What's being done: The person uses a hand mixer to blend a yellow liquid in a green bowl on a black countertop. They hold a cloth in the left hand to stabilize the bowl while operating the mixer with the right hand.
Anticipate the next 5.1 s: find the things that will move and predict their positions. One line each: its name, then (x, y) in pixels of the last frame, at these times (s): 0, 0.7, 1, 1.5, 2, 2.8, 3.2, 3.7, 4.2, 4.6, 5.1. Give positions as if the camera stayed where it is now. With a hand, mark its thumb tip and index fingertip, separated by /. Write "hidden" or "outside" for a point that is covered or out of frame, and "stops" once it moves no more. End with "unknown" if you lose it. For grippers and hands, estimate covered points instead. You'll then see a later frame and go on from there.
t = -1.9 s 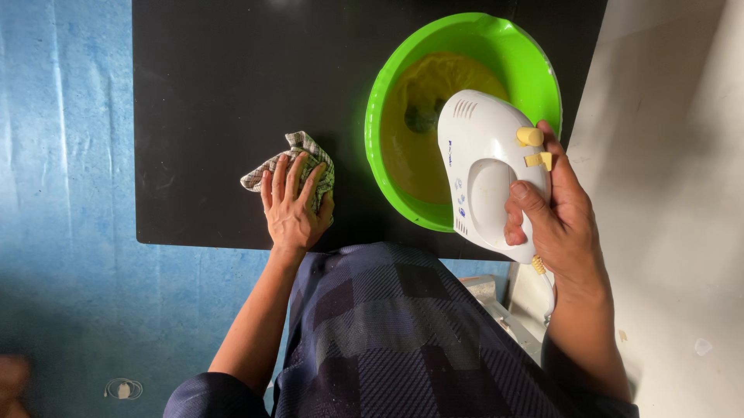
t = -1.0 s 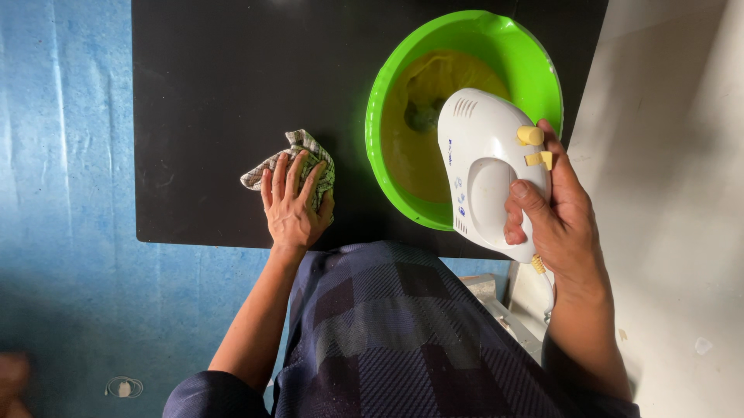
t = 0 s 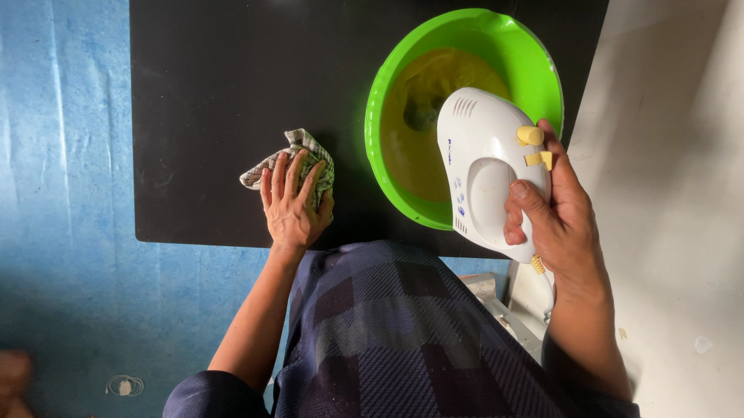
white hand mixer with yellow buttons: (491, 167) (490, 168) (491, 168) (489, 169) (489, 169) (490, 169) (490, 168) (489, 168) (490, 168) (492, 166) (502, 156)
right hand: (517, 182)/(542, 124) (517, 183)/(542, 124) (517, 183)/(541, 125) (517, 183)/(538, 126) (517, 182)/(540, 126) (517, 183)/(541, 126) (517, 183)/(541, 125) (514, 183)/(542, 124) (517, 183)/(542, 124) (519, 179)/(542, 123) (531, 160)/(544, 106)

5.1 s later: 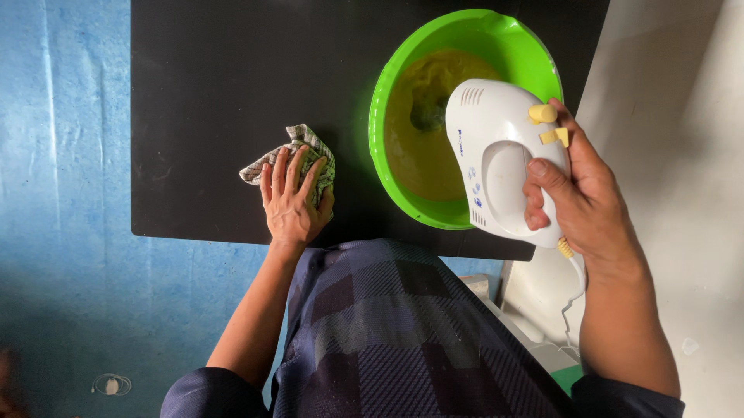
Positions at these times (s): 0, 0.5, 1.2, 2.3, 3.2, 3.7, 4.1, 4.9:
white hand mixer with yellow buttons: (506, 156) (504, 154) (495, 170) (485, 180) (488, 193) (491, 203) (498, 211) (509, 220)
right hand: (535, 160)/(548, 106) (534, 157)/(545, 103) (523, 178)/(536, 119) (511, 193)/(524, 132) (515, 211)/(528, 149) (519, 222)/(531, 161) (524, 230)/(538, 171) (536, 237)/(552, 180)

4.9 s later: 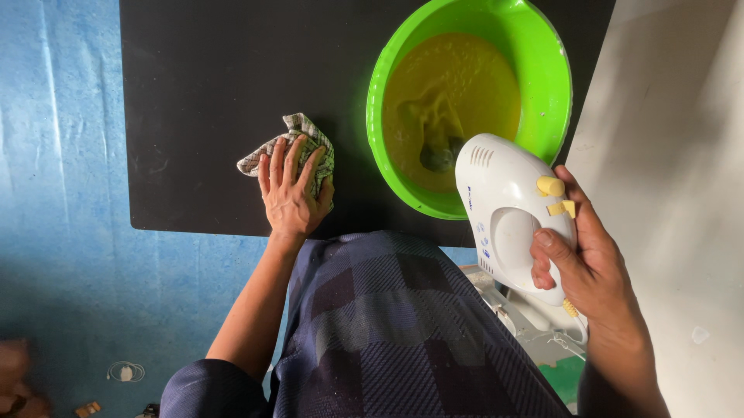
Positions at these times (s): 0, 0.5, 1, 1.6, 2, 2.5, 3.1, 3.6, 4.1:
white hand mixer with yellow buttons: (514, 212) (521, 215) (532, 214) (552, 202) (557, 190) (564, 158) (544, 128) (504, 122) (485, 158)
right hand: (542, 231)/(561, 170) (549, 234)/(567, 174) (560, 231)/(579, 174) (581, 217)/(601, 164) (588, 200)/(604, 149) (594, 162)/(611, 117) (574, 127)/(588, 80) (533, 129)/(553, 70) (511, 176)/(527, 108)

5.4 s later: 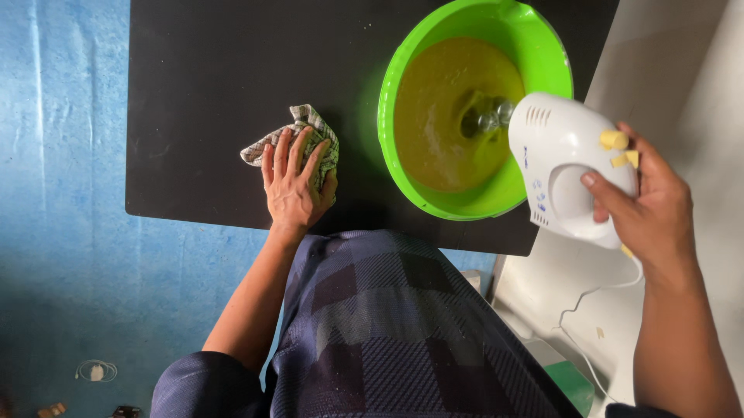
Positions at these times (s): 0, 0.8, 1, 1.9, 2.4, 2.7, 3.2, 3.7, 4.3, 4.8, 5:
white hand mixer with yellow buttons: (571, 165) (507, 176) (532, 198) (505, 143) (580, 178) (552, 110) (549, 192) (526, 116) (550, 123) (570, 150) (573, 161)
right hand: (589, 177)/(620, 127) (516, 200)/(538, 137) (540, 220)/(566, 161) (512, 165)/(542, 100) (587, 186)/(621, 137) (565, 120)/(597, 59) (560, 208)/(583, 154) (537, 129)/(566, 70) (558, 134)/(593, 76) (579, 161)/(614, 113) (579, 172)/(614, 125)

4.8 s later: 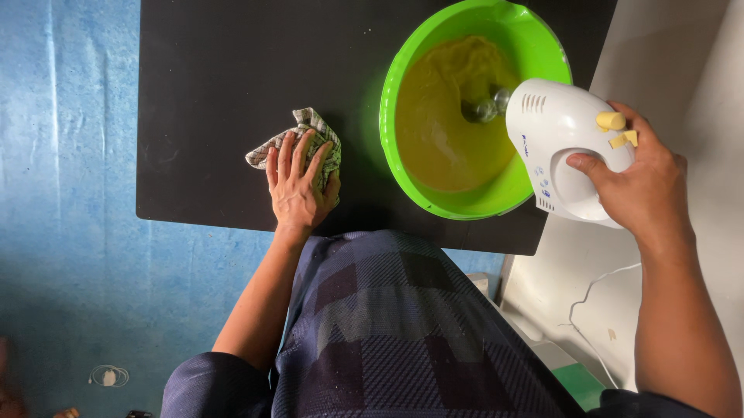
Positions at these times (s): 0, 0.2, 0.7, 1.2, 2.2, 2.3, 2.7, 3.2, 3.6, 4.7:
white hand mixer with yellow buttons: (567, 146) (570, 157) (562, 183) (524, 187) (564, 144) (568, 151) (573, 173) (566, 194) (548, 205) (506, 151)
right hand: (576, 156)/(610, 108) (577, 168)/(610, 120) (569, 194)/(600, 147) (533, 208)/(559, 154) (573, 154)/(607, 106) (577, 160)/(611, 113) (581, 183)/(613, 139) (574, 204)/(604, 159) (557, 222)/(583, 173) (514, 169)/(539, 111)

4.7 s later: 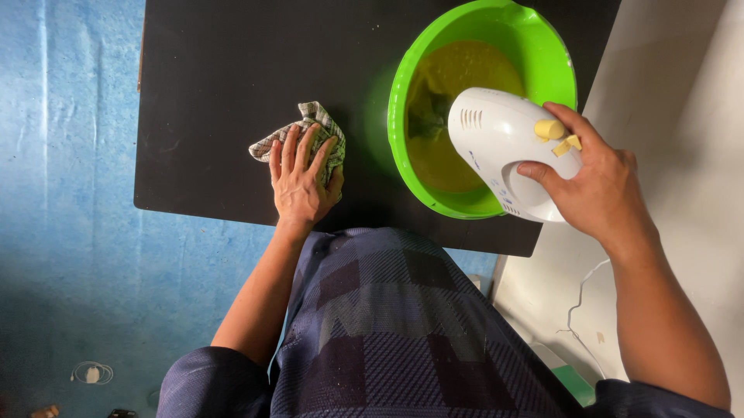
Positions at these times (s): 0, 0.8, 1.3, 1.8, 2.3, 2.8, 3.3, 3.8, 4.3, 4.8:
white hand mixer with yellow buttons: (514, 149) (549, 125) (515, 166) (557, 134) (521, 172) (560, 143) (543, 157) (528, 160) (539, 153) (541, 151)
right hand: (522, 167)/(548, 110) (558, 137)/(592, 86) (523, 183)/(546, 125) (565, 145)/(601, 93) (529, 190)/(554, 135) (566, 156)/(602, 107) (550, 173)/(581, 118) (540, 178)/(566, 123) (550, 169)/(575, 117) (547, 170)/(581, 114)

